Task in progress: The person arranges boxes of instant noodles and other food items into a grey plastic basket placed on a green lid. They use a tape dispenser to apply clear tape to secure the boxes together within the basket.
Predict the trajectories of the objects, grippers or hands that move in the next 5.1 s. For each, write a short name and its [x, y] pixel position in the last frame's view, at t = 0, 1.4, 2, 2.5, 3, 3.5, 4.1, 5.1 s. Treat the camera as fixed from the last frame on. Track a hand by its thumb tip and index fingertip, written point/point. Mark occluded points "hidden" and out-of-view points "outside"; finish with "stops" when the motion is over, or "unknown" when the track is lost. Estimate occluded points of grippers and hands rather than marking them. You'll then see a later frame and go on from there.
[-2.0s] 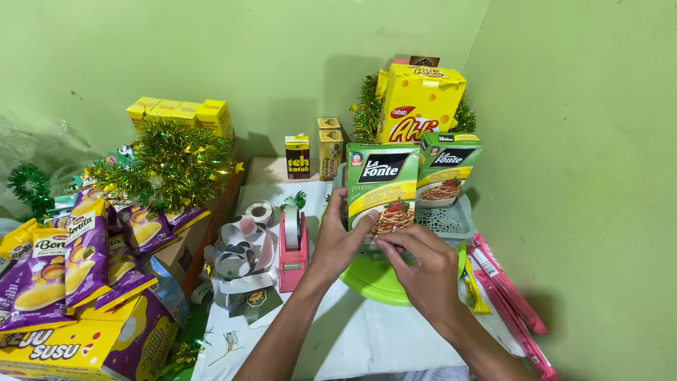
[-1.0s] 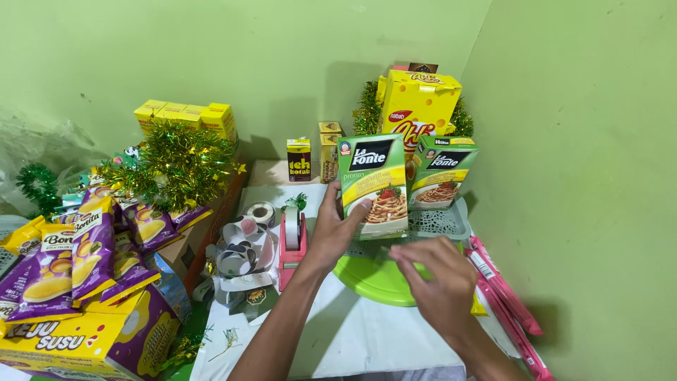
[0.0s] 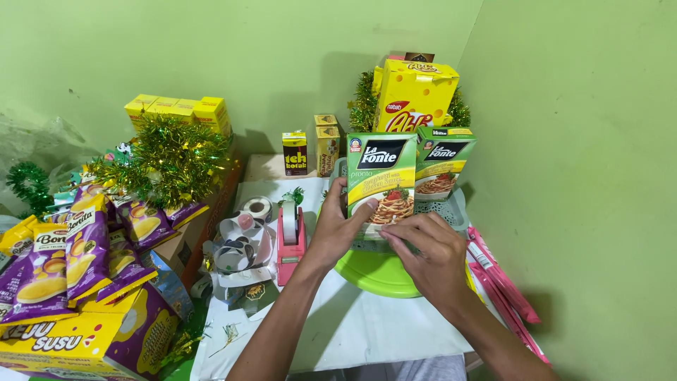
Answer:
green La Fonte spaghetti box: [381, 183] [402, 191] [400, 134] [395, 123] [378, 154] [376, 158] stops
left hand: [374, 202]/[365, 184] [392, 210]/[384, 187] [343, 184]/[335, 149] [371, 192]/[373, 193] [367, 194]/[364, 200] [364, 199]/[365, 199] [360, 198]/[362, 199] [357, 198]/[356, 198]
right hand: [387, 229]/[383, 229] [396, 195]/[434, 144] [415, 127]/[422, 87] [410, 106]/[420, 68] [390, 143]/[395, 112] [388, 150]/[393, 122] stops

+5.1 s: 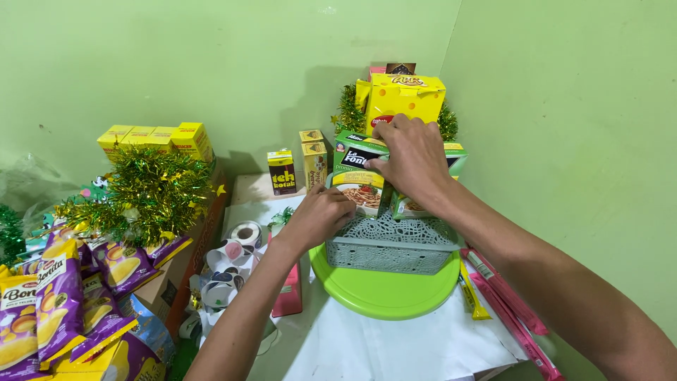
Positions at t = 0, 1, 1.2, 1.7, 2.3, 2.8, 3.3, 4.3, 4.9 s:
left hand: [348, 220]/[347, 221] [343, 218]/[358, 216] [343, 217]/[356, 216] [345, 216]/[355, 220] [360, 230]/[361, 226] [366, 258]/[360, 229] [364, 260]/[361, 225] [366, 252]/[363, 222] [366, 252]/[363, 220]

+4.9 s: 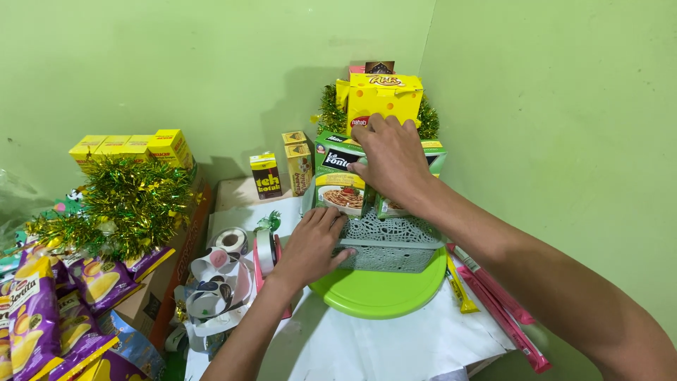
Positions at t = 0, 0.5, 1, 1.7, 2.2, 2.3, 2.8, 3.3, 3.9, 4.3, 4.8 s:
strip of clear tape: hidden hidden hidden hidden [276, 312] [277, 312] [271, 322] [276, 321] [271, 319] [268, 324] [352, 298]
left hand: [350, 252]/[345, 221] [253, 264]/[248, 265] [269, 282]/[269, 281] [273, 293]/[272, 296] [276, 317]/[275, 319] [278, 317]/[276, 321] [276, 316]/[265, 320] [277, 306]/[256, 307] [271, 308]/[257, 301] [269, 310]/[261, 313] [356, 291]/[344, 282]
right hand: [358, 166]/[355, 136] [303, 294]/[296, 268] [279, 310]/[279, 287] [286, 310]/[281, 286] [281, 311]/[281, 288] [281, 316]/[284, 289] [274, 326]/[272, 328] [276, 327]/[274, 331] [270, 329]/[270, 331] [268, 333]/[269, 337] [353, 314]/[350, 305]

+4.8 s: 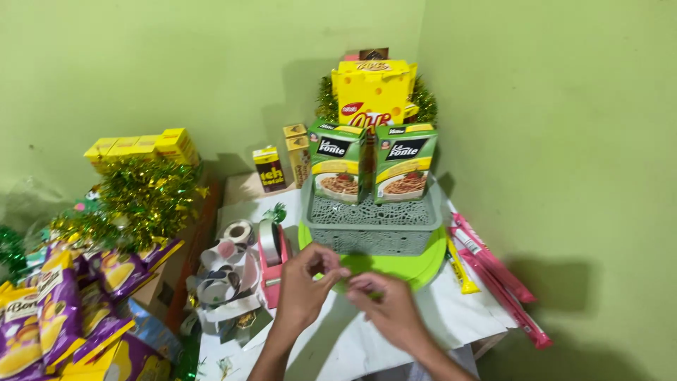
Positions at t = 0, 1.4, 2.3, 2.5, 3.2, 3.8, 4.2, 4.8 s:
green La Fonte spaghetti box: [403, 163] [403, 163] [422, 166] [426, 165] [412, 172] stops
strip of clear tape: [347, 279] [433, 200] [454, 193] [452, 192] [412, 224] stops
left hand: [351, 273]/[338, 264] [374, 204]/[373, 188] [407, 168]/[407, 134] [425, 158]/[420, 124] [401, 147]/[395, 114] [401, 148]/[395, 115] [405, 146]/[397, 113] [406, 143]/[399, 111]
right hand: [349, 295]/[346, 287] [448, 198]/[437, 194] [470, 188]/[462, 184] [467, 193]/[462, 188] [423, 225]/[417, 221] [420, 218]/[413, 214] [421, 215]/[416, 213] [419, 214]/[417, 209]

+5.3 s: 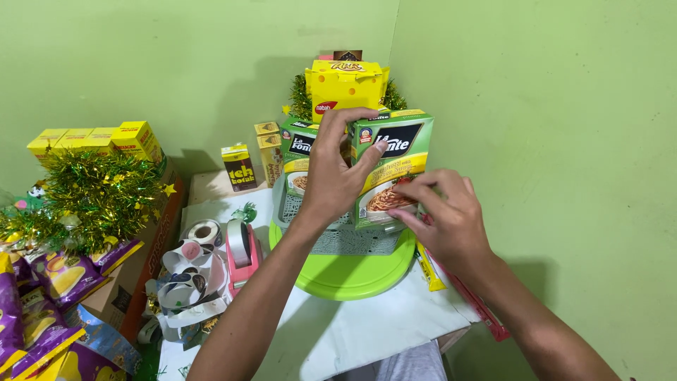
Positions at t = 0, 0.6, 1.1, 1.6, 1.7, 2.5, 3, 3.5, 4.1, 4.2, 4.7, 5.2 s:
green La Fonte spaghetti box: [389, 169] [401, 168] [409, 154] [408, 139] [411, 137] [383, 165] stops
left hand: [381, 140]/[376, 108] [394, 140]/[389, 108] [376, 181]/[375, 163] [388, 194]/[400, 198] [385, 194]/[404, 195] [381, 203]/[387, 206] [385, 212]/[388, 207] [395, 224]/[395, 203] [400, 235]/[405, 203] [397, 234]/[405, 206] [395, 234]/[407, 206] [391, 232]/[407, 206]
right hand: [397, 208]/[396, 187] [410, 189]/[449, 128] [429, 157]/[443, 112] [427, 140]/[436, 112] [429, 137]/[438, 111] [401, 170]/[401, 139] [401, 159]/[400, 131] [402, 161]/[399, 131] [406, 160]/[403, 132] [409, 160]/[407, 133] [406, 163]/[404, 133] [398, 176]/[400, 141]

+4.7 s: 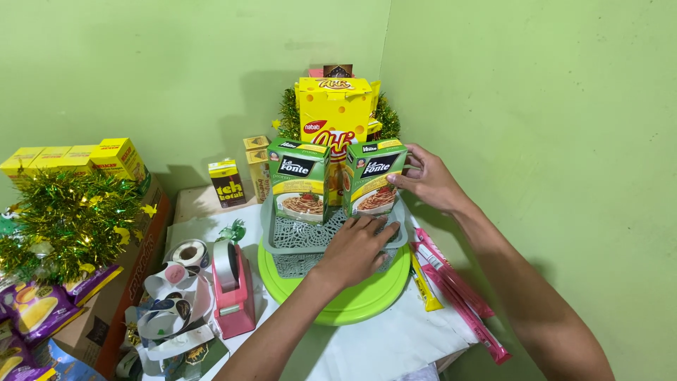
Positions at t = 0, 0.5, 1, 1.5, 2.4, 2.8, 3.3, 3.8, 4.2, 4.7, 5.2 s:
strip of clear tape: hidden hidden hidden hidden [225, 299] [229, 328] [233, 335] [230, 340] [237, 337] [230, 337] [228, 338]
left hand: [385, 254]/[397, 225] [381, 251]/[397, 224] [306, 281]/[308, 268] [222, 300]/[222, 309] [223, 301]/[228, 303] [229, 327]/[232, 338] [229, 329]/[231, 347] [223, 333]/[230, 340] [235, 320]/[210, 327] [231, 319]/[209, 322] [232, 320]/[207, 323]
right hand: [395, 180]/[393, 149] [387, 193]/[389, 157] [378, 240]/[382, 227] [232, 336]/[236, 297] [239, 326]/[237, 300] [234, 325]/[237, 302] [237, 337]/[236, 336] [231, 345]/[228, 346] stops

